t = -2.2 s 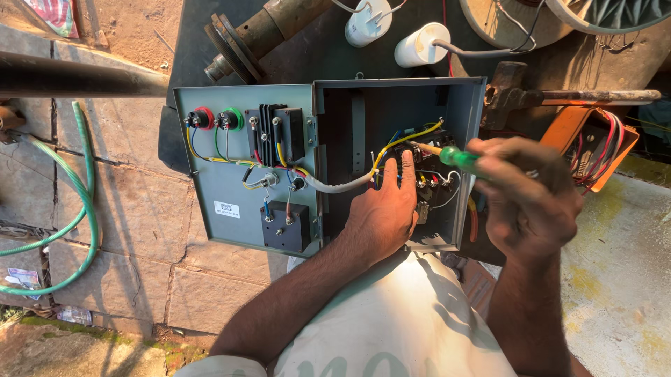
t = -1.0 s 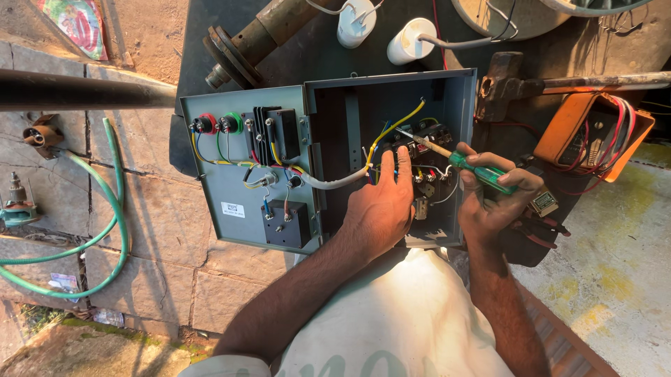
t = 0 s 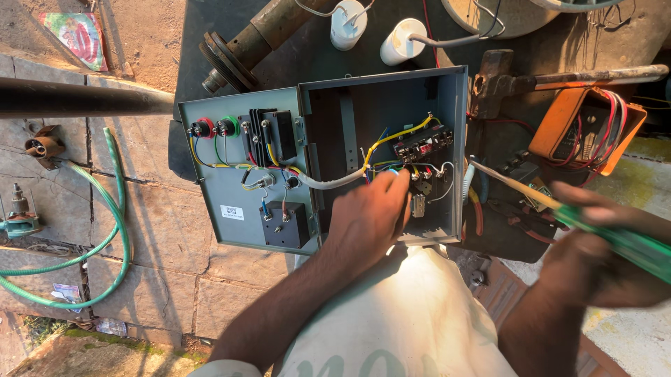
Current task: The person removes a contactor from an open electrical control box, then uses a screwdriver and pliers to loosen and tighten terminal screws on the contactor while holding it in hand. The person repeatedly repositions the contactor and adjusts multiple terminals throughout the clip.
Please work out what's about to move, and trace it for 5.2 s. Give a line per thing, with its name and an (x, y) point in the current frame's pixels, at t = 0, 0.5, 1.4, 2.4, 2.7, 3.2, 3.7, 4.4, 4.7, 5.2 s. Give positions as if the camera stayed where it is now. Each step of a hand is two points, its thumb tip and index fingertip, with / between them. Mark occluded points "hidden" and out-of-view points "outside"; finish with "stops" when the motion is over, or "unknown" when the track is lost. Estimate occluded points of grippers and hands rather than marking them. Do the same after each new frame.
green-handled screwdriver: (566, 215) (576, 238) (571, 247) (481, 210) (454, 200) (455, 193) (462, 193) (550, 240) (530, 260) (540, 280)
black contactor: (424, 143) (427, 139) (431, 137) (410, 133) (398, 139) (392, 141) (391, 141) (431, 198) (477, 247) (484, 278)
left hand: (410, 205)/(404, 177) (407, 147)/(404, 143) (427, 155)/(420, 126) (399, 155)/(391, 126) (387, 164)/(377, 128) (384, 163)/(374, 129) (382, 164)/(372, 130) (425, 214)/(414, 178) (454, 270)/(457, 229) (452, 298)/(466, 261)
right hand: (588, 234)/(609, 213) (607, 262)/(620, 235) (601, 272)/(621, 244) (490, 229)/(540, 223) (454, 219)/(496, 212) (448, 210)/(489, 204) (453, 204)/(496, 201) (515, 228)/(541, 206) (474, 256)/(498, 214) (487, 279)/(500, 246)

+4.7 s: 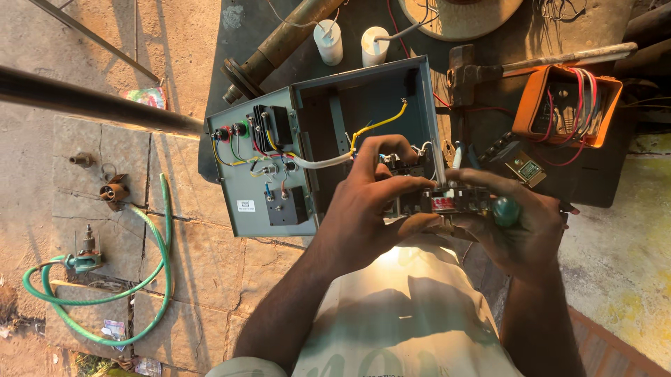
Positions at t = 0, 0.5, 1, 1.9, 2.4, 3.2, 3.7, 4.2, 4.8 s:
green-handled screwdriver: (505, 210) (526, 237) (492, 329) (660, 220) (542, 182) (601, 225) (575, 259) (537, 254) (536, 243)
black contactor: (449, 200) (462, 232) (439, 283) (430, 206) (460, 185) (407, 158) (424, 157) (421, 160) (417, 162)
left hand: (432, 227)/(430, 186) (435, 256)/(444, 218) (415, 328)/(382, 224) (387, 206)/(436, 154) (433, 172)/(477, 150) (376, 136)/(421, 111) (373, 128)/(446, 117) (381, 138)/(445, 113) (375, 146)/(437, 117)
right hand: (453, 215)/(468, 172) (474, 243)/(481, 208) (443, 297)/(474, 285) outside (488, 211)/(495, 190) (584, 236)/(585, 219) (564, 277)/(573, 245) (544, 284)/(549, 243) (551, 286)/(540, 233)

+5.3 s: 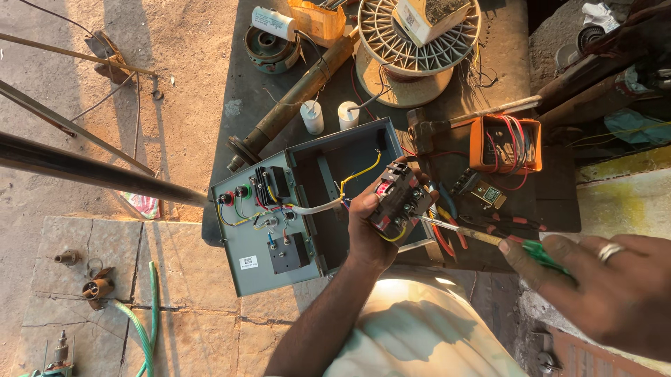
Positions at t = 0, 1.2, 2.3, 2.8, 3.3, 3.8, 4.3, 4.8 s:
green-handled screwdriver: (508, 245) (518, 253) (523, 267) (550, 250) (508, 256) (515, 255) (523, 260) (528, 260)
black contactor: (399, 198) (405, 206) (406, 214) (387, 231) (381, 254) (382, 265) (380, 270) (379, 273)
left hand: (372, 196)/(407, 160) (369, 198)/(412, 172) (374, 210)/(411, 179) (352, 197)/(414, 186) (347, 214)/(402, 198) (344, 227)/(402, 213) (343, 234)/(399, 221) (343, 241)/(400, 225)
right hand: (548, 279)/(518, 249) (526, 287)/(543, 240) (529, 292)/(555, 249) (561, 265)/(548, 235) (480, 271)/(462, 230) (442, 303)/(423, 221) (447, 279)/(420, 228) (449, 279)/(426, 239)

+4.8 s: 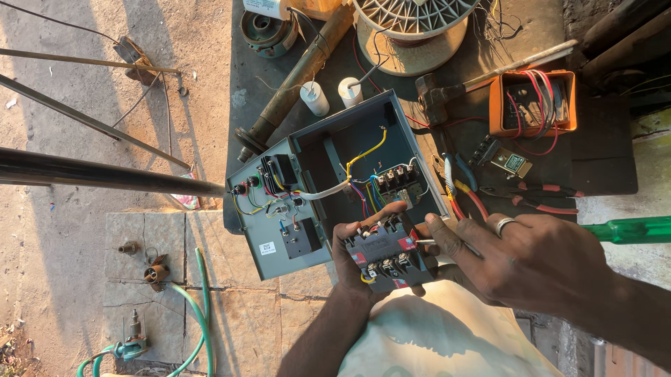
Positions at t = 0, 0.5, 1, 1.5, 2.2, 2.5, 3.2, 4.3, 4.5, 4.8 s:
green-handled screwdriver: (550, 235) (550, 242) (554, 240) (549, 238) (565, 250) (537, 266) (554, 239) (398, 277) (399, 273) (435, 246)
black contactor: (389, 254) (391, 257) (391, 257) (396, 241) (405, 238) (403, 239) (399, 236) (325, 214) (321, 212) (336, 201)
left hand: (350, 224)/(409, 204) (352, 226)/(406, 206) (353, 228)/(407, 205) (353, 229)/(412, 189) (384, 247)/(414, 194) (395, 260)/(410, 195) (389, 252)/(402, 191) (307, 221)/(347, 184) (304, 222)/(343, 180) (320, 215)/(350, 165)
right hand: (463, 258)/(435, 218) (473, 262)/(441, 217) (472, 260)/(436, 215) (499, 254)/(464, 204) (503, 249)/(474, 201) (470, 243)/(451, 235) (487, 239)/(459, 194) (382, 266)/(370, 232) (397, 288)/(388, 251) (442, 254)/(428, 249)

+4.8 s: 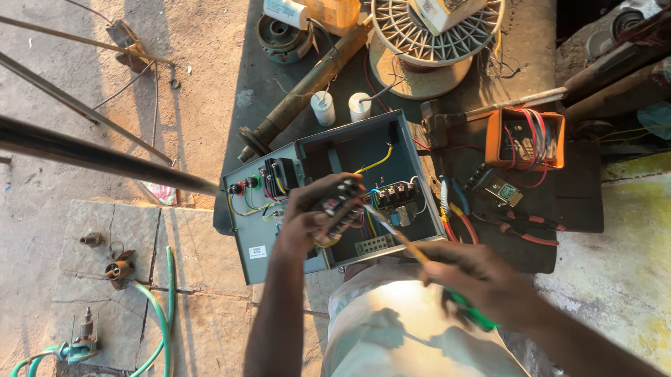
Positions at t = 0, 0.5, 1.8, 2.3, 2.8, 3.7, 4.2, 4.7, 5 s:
green-handled screwdriver: (428, 264) (542, 276) (554, 241) (567, 269) (553, 274) (548, 267) (567, 225) (558, 222) (553, 220)
black contactor: (339, 210) (409, 234) (421, 249) (402, 239) (401, 238) (398, 238) (394, 234) (382, 235) (380, 236)
left hand: (323, 222)/(355, 176) (402, 266)/(422, 200) (388, 262)/(433, 194) (360, 244)/(412, 191) (369, 244)/(412, 191) (377, 251)/(411, 193) (374, 248)/(400, 190) (362, 251)/(387, 193) (354, 251)/(383, 192)
right hand: (435, 273)/(420, 267) (553, 291)/(516, 265) (572, 272)/(550, 230) (584, 294)/(569, 253) (571, 329)/(561, 270) (583, 310)/(540, 267) (576, 241)/(554, 205) unknown

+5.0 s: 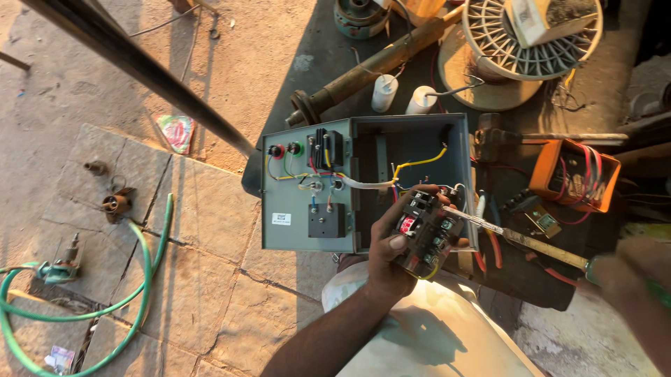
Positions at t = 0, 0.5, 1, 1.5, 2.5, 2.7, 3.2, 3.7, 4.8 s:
green-handled screwdriver: (577, 262) (600, 259) (629, 281) (475, 269) (519, 223) (521, 218) (525, 213) (529, 209) (500, 220)
black contactor: (427, 232) (430, 229) (408, 212) (390, 194) (399, 156) (399, 157) (397, 156) (395, 155) (397, 169)
left hand: (402, 240)/(436, 190) (402, 228)/(441, 191) (381, 209)/(429, 173) (374, 181)/(396, 153) (382, 138)/(385, 120) (378, 136)/(385, 122) (377, 136)/(385, 126) (375, 135)/(384, 126) (385, 159)/(384, 129)
right hand: (599, 288)/(591, 253) (606, 282)/(603, 246) (573, 278)/(582, 249) (479, 293)/(470, 244) (441, 222)/(435, 161) (448, 207)/(429, 153) (471, 179)/(426, 148) (468, 188)/(435, 149) (419, 192)/(428, 175)

